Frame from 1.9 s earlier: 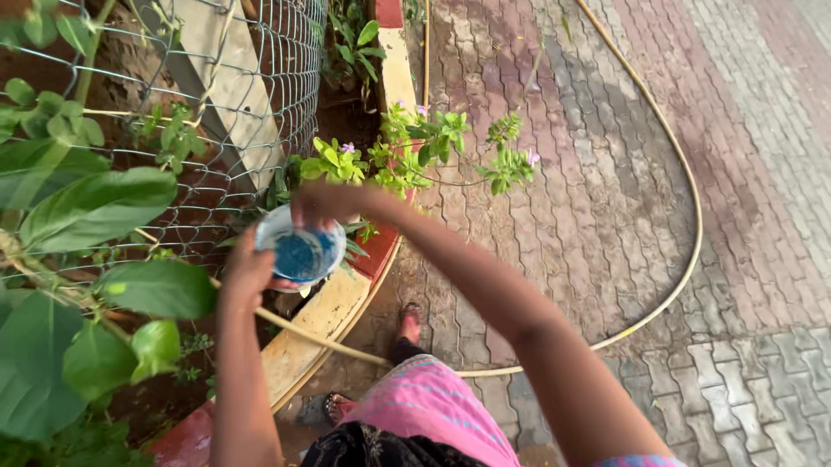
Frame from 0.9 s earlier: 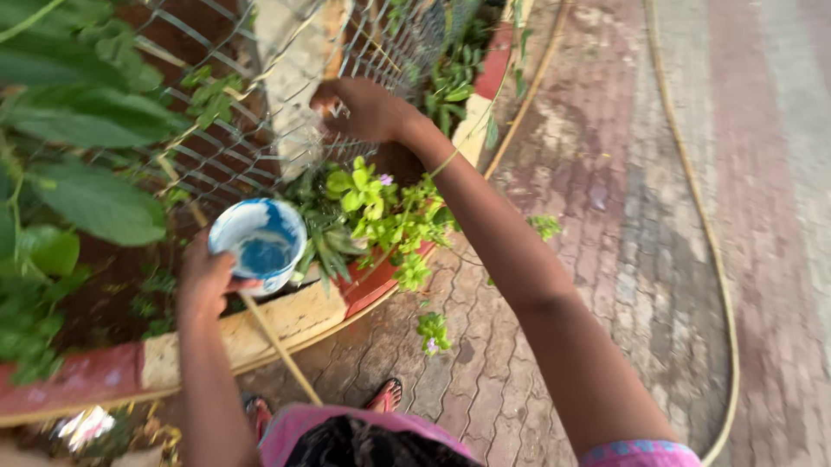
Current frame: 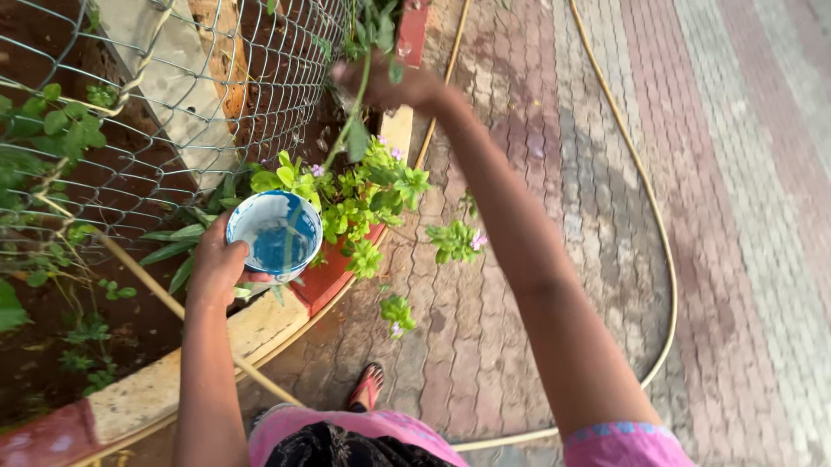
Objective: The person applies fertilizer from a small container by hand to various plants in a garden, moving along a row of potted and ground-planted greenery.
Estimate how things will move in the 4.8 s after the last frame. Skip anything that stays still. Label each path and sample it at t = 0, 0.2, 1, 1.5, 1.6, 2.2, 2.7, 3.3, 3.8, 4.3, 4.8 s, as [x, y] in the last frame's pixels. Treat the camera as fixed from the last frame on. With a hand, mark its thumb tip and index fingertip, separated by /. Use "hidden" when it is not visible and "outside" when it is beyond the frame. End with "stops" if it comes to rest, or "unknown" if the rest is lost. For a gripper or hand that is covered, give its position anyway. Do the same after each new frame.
small white and blue plastic tub: [274, 236] [263, 249] [271, 282] [234, 295] [247, 290] [468, 245] [567, 226] [554, 102] [612, 53] [602, 47] outside
left hand: [242, 255]/[240, 213] [232, 264]/[235, 221] [236, 288]/[246, 246] [200, 303]/[213, 261] [214, 299]/[226, 256] [446, 253]/[455, 216] [551, 227]/[561, 198] [544, 96]/[546, 80] [603, 50]/[613, 37] [593, 46]/[594, 30] outside
right hand: [362, 62]/[364, 80] [397, 53]/[399, 61] [294, 181]/[286, 188] [348, 87]/[351, 83] [365, 117]/[368, 109] [482, 249]/[474, 241] [581, 229]/[580, 219] [552, 112]/[552, 103] [604, 63]/[606, 56] [608, 49]/[604, 44] [557, 26]/[552, 27]

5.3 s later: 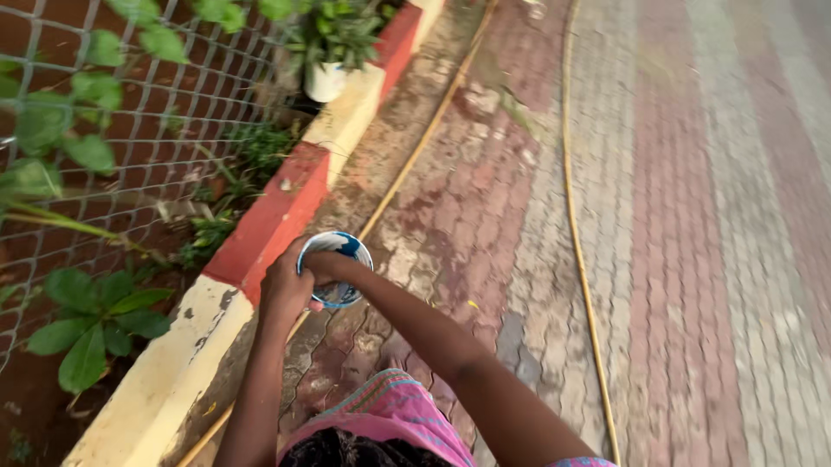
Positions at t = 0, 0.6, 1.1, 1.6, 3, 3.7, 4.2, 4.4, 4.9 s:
small white and blue plastic tub: [334, 269] [227, 178] [247, 147] [201, 135] [217, 128] [243, 112] [242, 87] [236, 86] [240, 94]
left hand: [300, 278]/[309, 242] [209, 193]/[190, 166] [224, 155]/[207, 132] [184, 150]/[163, 123] [196, 137]/[171, 111] [225, 120]/[203, 94] [223, 97]/[199, 70] [217, 93]/[189, 66] [222, 102]/[197, 72]
right hand: [297, 288]/[297, 286] outside [239, 151]/[223, 149] outside outside [254, 127]/[231, 132] outside outside [245, 32]/[226, 36]

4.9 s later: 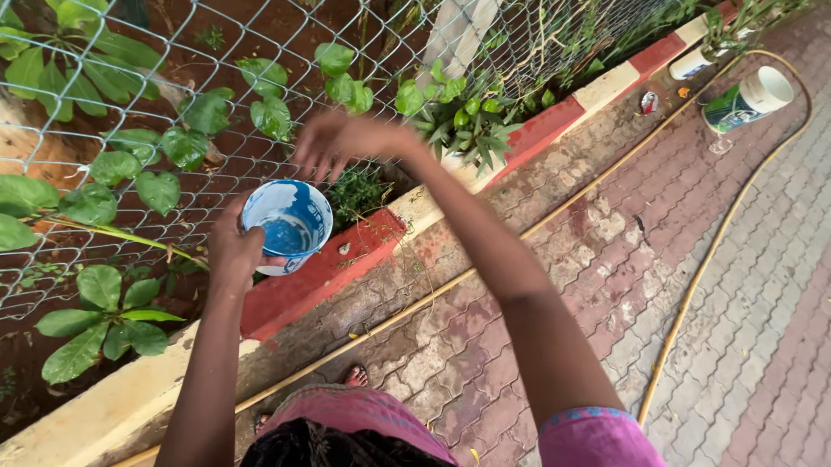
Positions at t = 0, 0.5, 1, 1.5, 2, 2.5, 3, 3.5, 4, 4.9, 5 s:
small white and blue plastic tub: [287, 224] [197, 250] outside outside outside outside [39, 293] [163, 229] [302, 198] [393, 186] [416, 193]
left hand: [258, 234]/[253, 187] [163, 272]/[151, 223] outside outside outside outside outside [122, 241]/[101, 184] [266, 203]/[274, 157] [367, 188]/[382, 146] [389, 194]/[405, 153]
right hand: [328, 156]/[306, 154] [189, 158]/[173, 162] outside [57, 376]/[67, 372] outside [23, 342]/[19, 338] outside [194, 49]/[170, 46] [281, 214]/[279, 214] [415, 183]/[424, 152] [440, 198]/[448, 173]

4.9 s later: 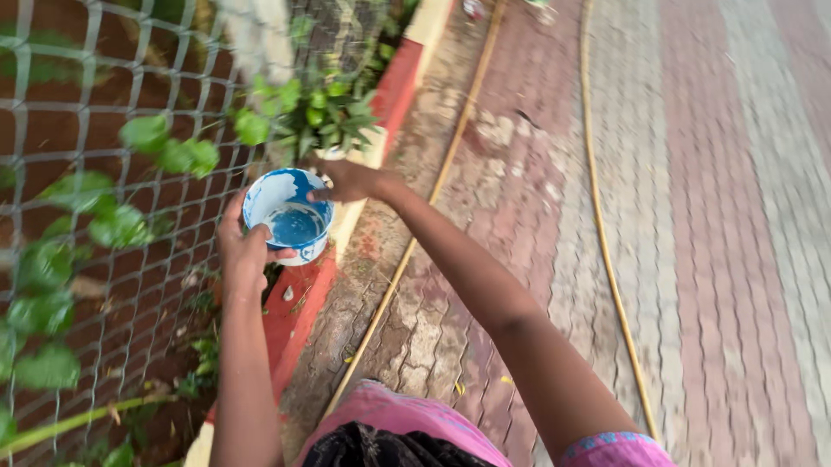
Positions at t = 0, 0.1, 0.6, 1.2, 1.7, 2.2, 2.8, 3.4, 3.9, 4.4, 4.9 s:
small white and blue plastic tub: [288, 215] [314, 209] [468, 190] [611, 124] [627, 44] outside outside outside outside outside outside
left hand: [265, 232]/[254, 186] [289, 224]/[280, 180] [451, 182]/[445, 165] [618, 148]/[628, 88] [637, 59]/[623, 47] outside outside outside outside outside outside
right hand: [307, 201]/[299, 168] [339, 200]/[333, 174] [495, 183]/[486, 162] [631, 128]/[622, 114] [649, 45]/[645, 39] outside outside outside outside outside outside

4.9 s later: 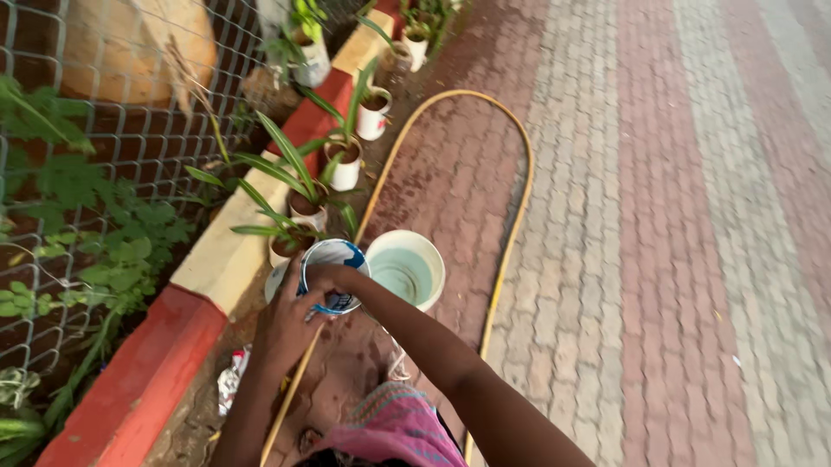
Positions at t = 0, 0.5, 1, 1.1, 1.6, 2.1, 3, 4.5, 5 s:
small white and blue plastic tub: [332, 276] [238, 184] [241, 182] [248, 176] [268, 166] [225, 177] [250, 161] [279, 143] [304, 133]
left hand: [327, 319]/[324, 300] [268, 215]/[246, 210] [266, 203]/[243, 198] [272, 197]/[250, 191] [292, 189]/[271, 179] [253, 198]/[225, 196] [272, 186]/[250, 182] [299, 167]/[276, 166] [329, 148]/[307, 141]
right hand: [305, 313]/[294, 302] [254, 13]/[278, 29] [241, 57]/[237, 55] [250, 112]/[232, 96] [259, 146]/[245, 150] outside/[218, 7] outside outside [305, 122]/[299, 123]

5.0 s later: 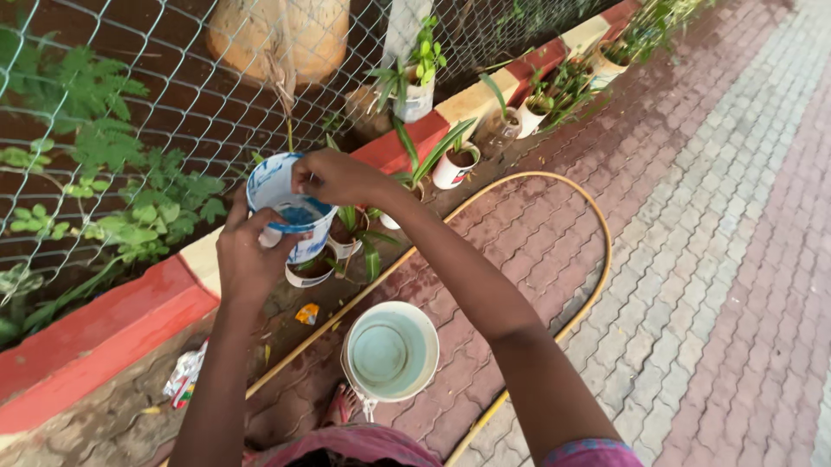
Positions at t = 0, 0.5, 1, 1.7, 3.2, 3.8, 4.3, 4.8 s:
small white and blue plastic tub: [292, 205] [364, 301] [445, 338] [558, 228] [383, 135] [417, 120] [407, 171] [436, 114]
left hand: [307, 234]/[284, 219] [379, 344]/[357, 332] [464, 378]/[447, 367] [570, 252]/[556, 237] [403, 148]/[391, 151] [434, 140]/[416, 125] [427, 175]/[411, 184] [449, 141]/[438, 123]
right hand: [305, 190]/[299, 189] [382, 276]/[377, 272] [453, 325]/[451, 319] [563, 235]/[558, 232] [359, 22]/[349, 16] [383, 150]/[386, 148] outside [384, 165]/[374, 168]

